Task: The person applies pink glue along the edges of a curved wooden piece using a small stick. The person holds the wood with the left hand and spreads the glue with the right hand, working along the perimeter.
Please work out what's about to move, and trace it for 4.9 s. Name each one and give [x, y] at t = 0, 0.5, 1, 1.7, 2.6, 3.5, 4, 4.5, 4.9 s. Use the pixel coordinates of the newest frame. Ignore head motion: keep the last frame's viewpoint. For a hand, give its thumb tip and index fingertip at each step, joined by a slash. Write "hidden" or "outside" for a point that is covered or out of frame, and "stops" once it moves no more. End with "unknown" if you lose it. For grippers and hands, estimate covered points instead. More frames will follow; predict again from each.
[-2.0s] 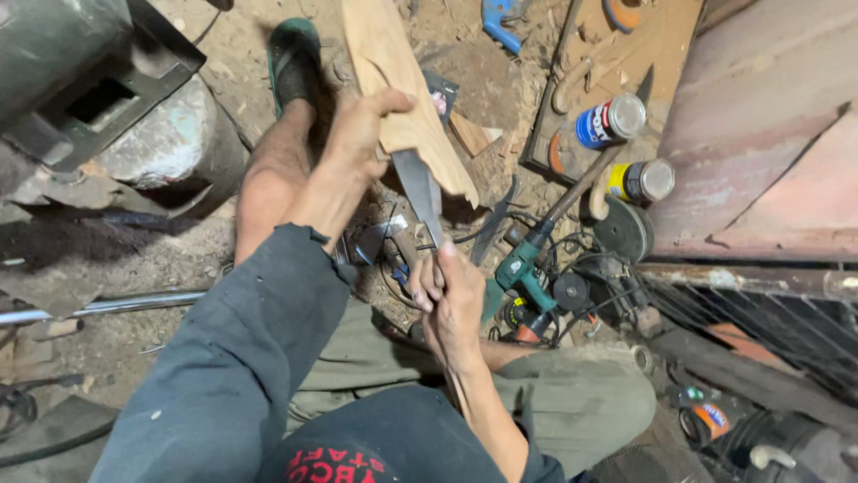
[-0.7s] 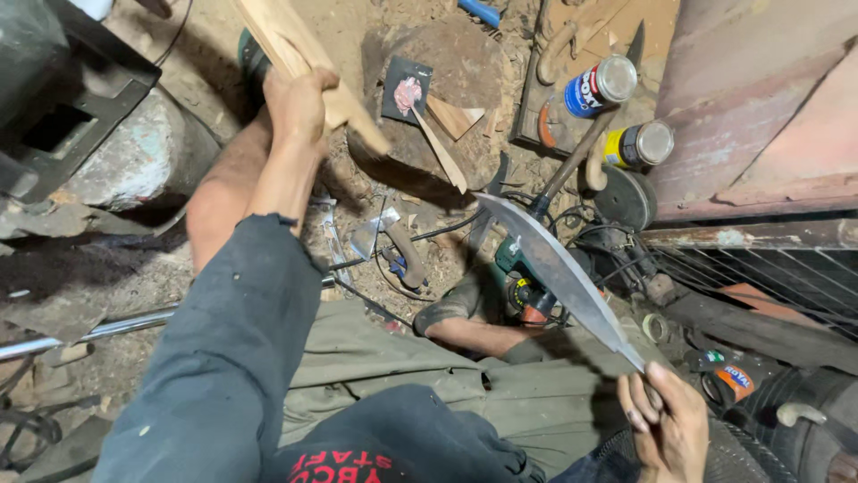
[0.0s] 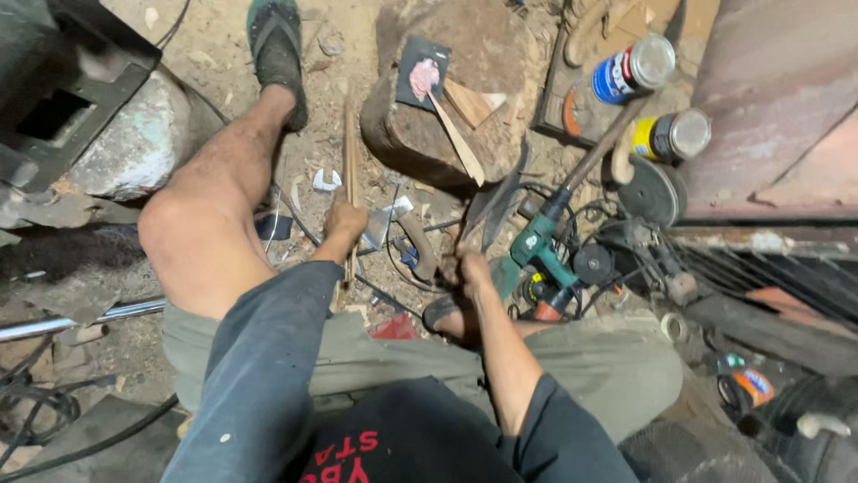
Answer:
curved wooden sheath half with raised rim: [351, 174] [358, 193] [358, 193] [348, 181] [372, 48] [366, 67] [357, 63] stops
flat wooden sheath half: [349, 154] [269, 100] [254, 100] [268, 133] stops
small wooden glue stick: [459, 141] [459, 141] [459, 141] [433, 121] [444, 126] [442, 125] [439, 135] [438, 142] [459, 127]
black glue mixing card: [422, 74] [422, 74] [422, 74] [422, 74] [422, 74] [416, 72] [414, 86] [421, 100] [427, 102]
left hand: [363, 204]/[349, 182] [330, 142]/[339, 146] [316, 150]/[279, 146] [370, 205]/[344, 194] [412, 112]/[356, 64] [407, 113]/[350, 67] [396, 99]/[340, 67] [404, 110]/[347, 78] [402, 112]/[344, 84]
right hand: [449, 229]/[441, 240] [554, 393]/[547, 392] [453, 143]/[455, 120] [439, 148]/[449, 125] [455, 171]/[456, 144] [442, 147]/[456, 88] [439, 156]/[444, 107] [438, 147]/[439, 124] [462, 140]/[457, 128]

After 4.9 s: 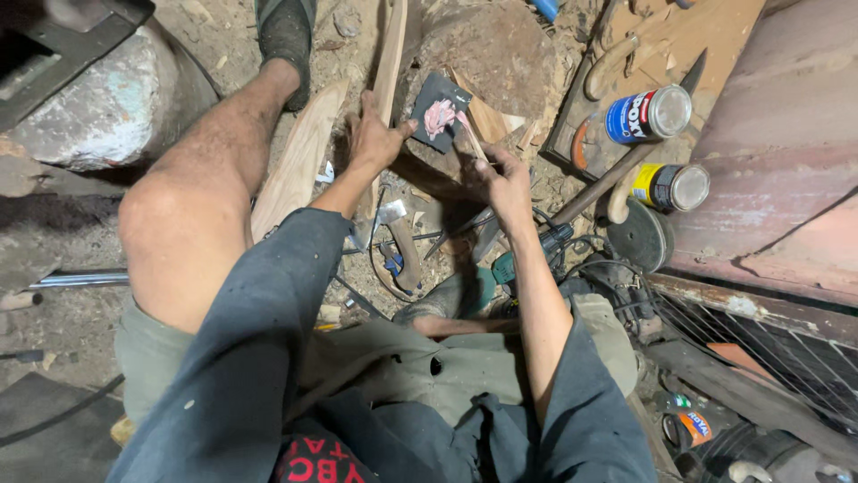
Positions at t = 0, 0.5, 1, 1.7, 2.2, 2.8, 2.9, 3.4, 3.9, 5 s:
curved wooden sheath half with raised rim: [389, 67] [381, 42] [465, 3] [495, 56] outside [544, 36] [549, 23] outside [499, 59] [482, 71]
small wooden glue stick: [476, 148] [482, 147] [545, 149] [634, 242] [706, 178] [688, 166] [687, 166] [573, 177] [519, 216] [512, 219]
left hand: [420, 121]/[362, 80] [399, 64]/[355, 53] outside [477, 20]/outside [486, 44]/[512, 8] [511, 83]/[546, 33] [517, 60]/[549, 27] outside [444, 0]/[558, 48] [429, 14]/[531, 42]
right hand: [477, 163]/[474, 149] [478, 162]/[485, 152] [547, 179]/[547, 151] [649, 251]/[635, 225] [717, 185]/[705, 169] [697, 175]/[685, 162] [694, 175]/[681, 166] [576, 203]/[578, 174] [527, 243]/[534, 215] [543, 253]/[537, 218]

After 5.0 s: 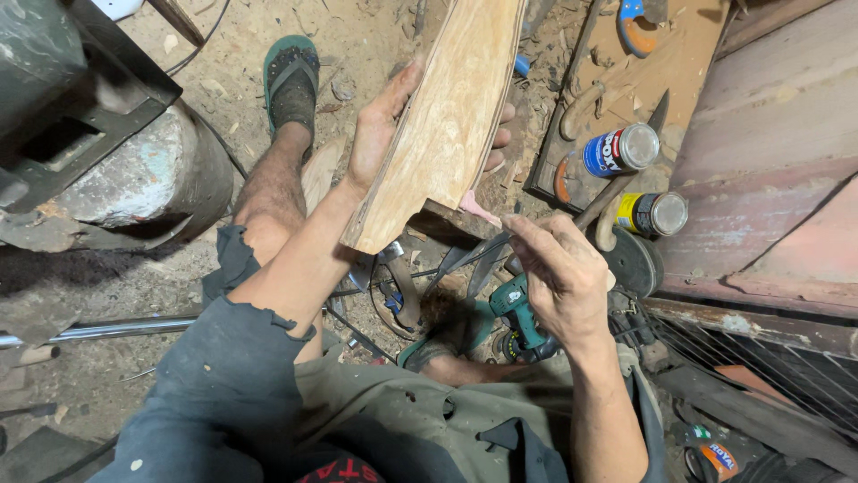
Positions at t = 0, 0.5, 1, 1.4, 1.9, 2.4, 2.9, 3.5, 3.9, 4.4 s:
curved wooden sheath half with raised rim: [453, 101] [452, 102] [455, 104] [456, 106] [459, 108] [467, 114] [452, 114] [476, 127] [474, 132] [478, 136]
small wooden glue stick: [493, 220] [491, 215] [501, 211] [498, 225] [497, 218] [502, 212] [480, 245] [522, 203] [519, 229] [515, 221]
left hand: [408, 62]/[493, 78] [405, 63]/[490, 76] [410, 65]/[495, 81] [411, 65]/[499, 82] [420, 72]/[504, 92] [429, 80]/[506, 94] [411, 68]/[493, 89] [438, 91]/[517, 115] [438, 91]/[516, 112] [444, 99]/[515, 116]
right hand: [524, 249]/[513, 216] [517, 240]/[510, 209] [519, 233]/[520, 208] [513, 245]/[513, 222] [512, 242]/[514, 215] [520, 235]/[520, 208] [503, 264]/[496, 239] [527, 227]/[535, 201] [531, 248]/[531, 224] [526, 243]/[525, 216]

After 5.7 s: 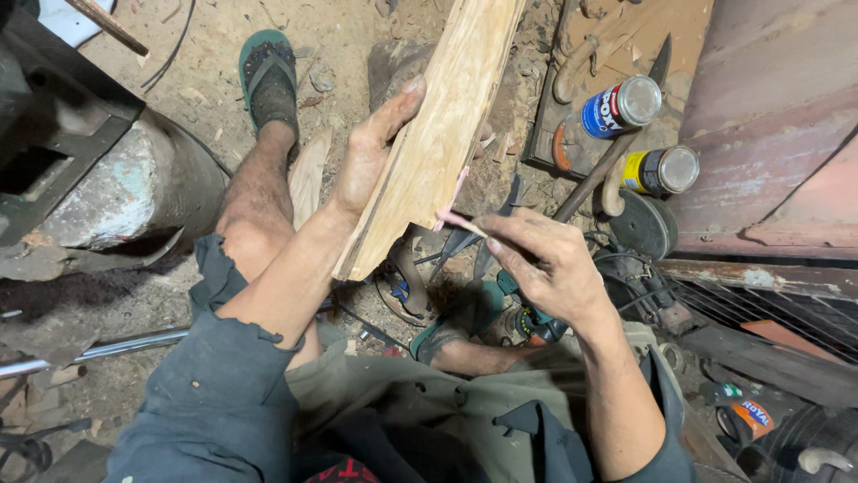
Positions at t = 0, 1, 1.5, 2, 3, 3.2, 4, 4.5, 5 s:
curved wooden sheath half with raised rim: [445, 118] [436, 110] [458, 126] [458, 128] [475, 135] [470, 146] [466, 144] [454, 131] [465, 129]
small wooden glue stick: [469, 225] [492, 224] [513, 184] [526, 189] [543, 172] [533, 176] [534, 174] [501, 216] [507, 206]
left hand: [407, 85]/[474, 99] [387, 72]/[473, 84] [417, 99]/[487, 102] [417, 91]/[480, 97] [422, 108]/[491, 124] [428, 113]/[495, 129] [423, 117]/[477, 113] [413, 104]/[470, 109] [430, 111]/[471, 104]
right hand: [491, 244]/[485, 222] [503, 240]/[494, 218] [519, 204]/[526, 183] [531, 210]/[532, 191] [544, 197]/[549, 173] [532, 196]/[538, 172] [543, 192]/[546, 170] [516, 236]/[515, 214] [526, 228]/[522, 210]

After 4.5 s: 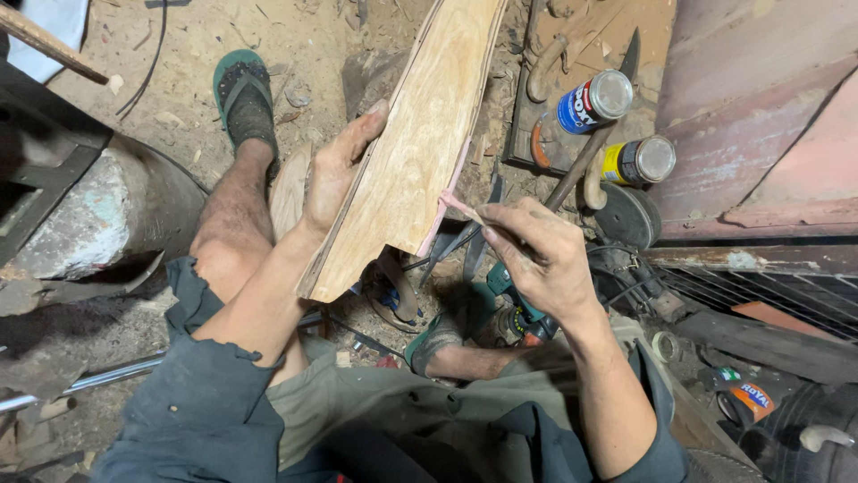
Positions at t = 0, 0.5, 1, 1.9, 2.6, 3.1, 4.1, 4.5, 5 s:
curved wooden sheath half with raised rim: [418, 134] [426, 131] [424, 132] [435, 138] [435, 142] [449, 147] stops
small wooden glue stick: [472, 215] [476, 204] [445, 260] [505, 179] [498, 172] [539, 146] [527, 149] [497, 188] [503, 172]
left hand: [374, 110]/[432, 111] [388, 116]/[431, 107] [400, 117]/[437, 105] [388, 117]/[443, 91] [389, 120]/[440, 89] [405, 128]/[460, 114] [403, 132]/[453, 116] [392, 126]/[433, 118] [405, 137]/[448, 115]
right hand: [488, 233]/[485, 211] [497, 225]/[491, 207] [470, 272]/[456, 258] [517, 199]/[520, 174] [511, 195]/[513, 170] [543, 165]/[552, 143] [543, 170]/[541, 148] [528, 213]/[514, 188] [523, 193]/[518, 170]

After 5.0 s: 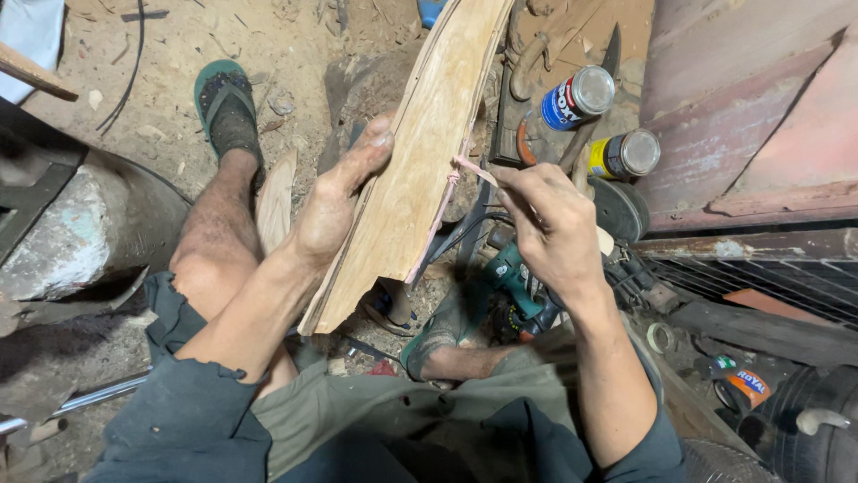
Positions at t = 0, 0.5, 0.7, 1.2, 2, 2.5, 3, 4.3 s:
small wooden glue stick: [484, 174] [483, 200] [505, 156] [505, 158] [513, 163] [491, 181] [484, 204] [469, 181]
left hand: [383, 144]/[426, 121] [371, 131]/[431, 130] [379, 131]/[447, 130] [376, 137]/[432, 123] [383, 143]/[434, 131] [381, 145]/[429, 131] [368, 139]/[415, 121] [391, 150]/[428, 124]
right hand: [504, 195]/[498, 172] [494, 216]/[482, 201] [509, 178]/[507, 160] [507, 184]/[513, 160] [521, 183]/[526, 161] [514, 197]/[508, 175] [495, 219]/[489, 201] [499, 207]/[490, 182]

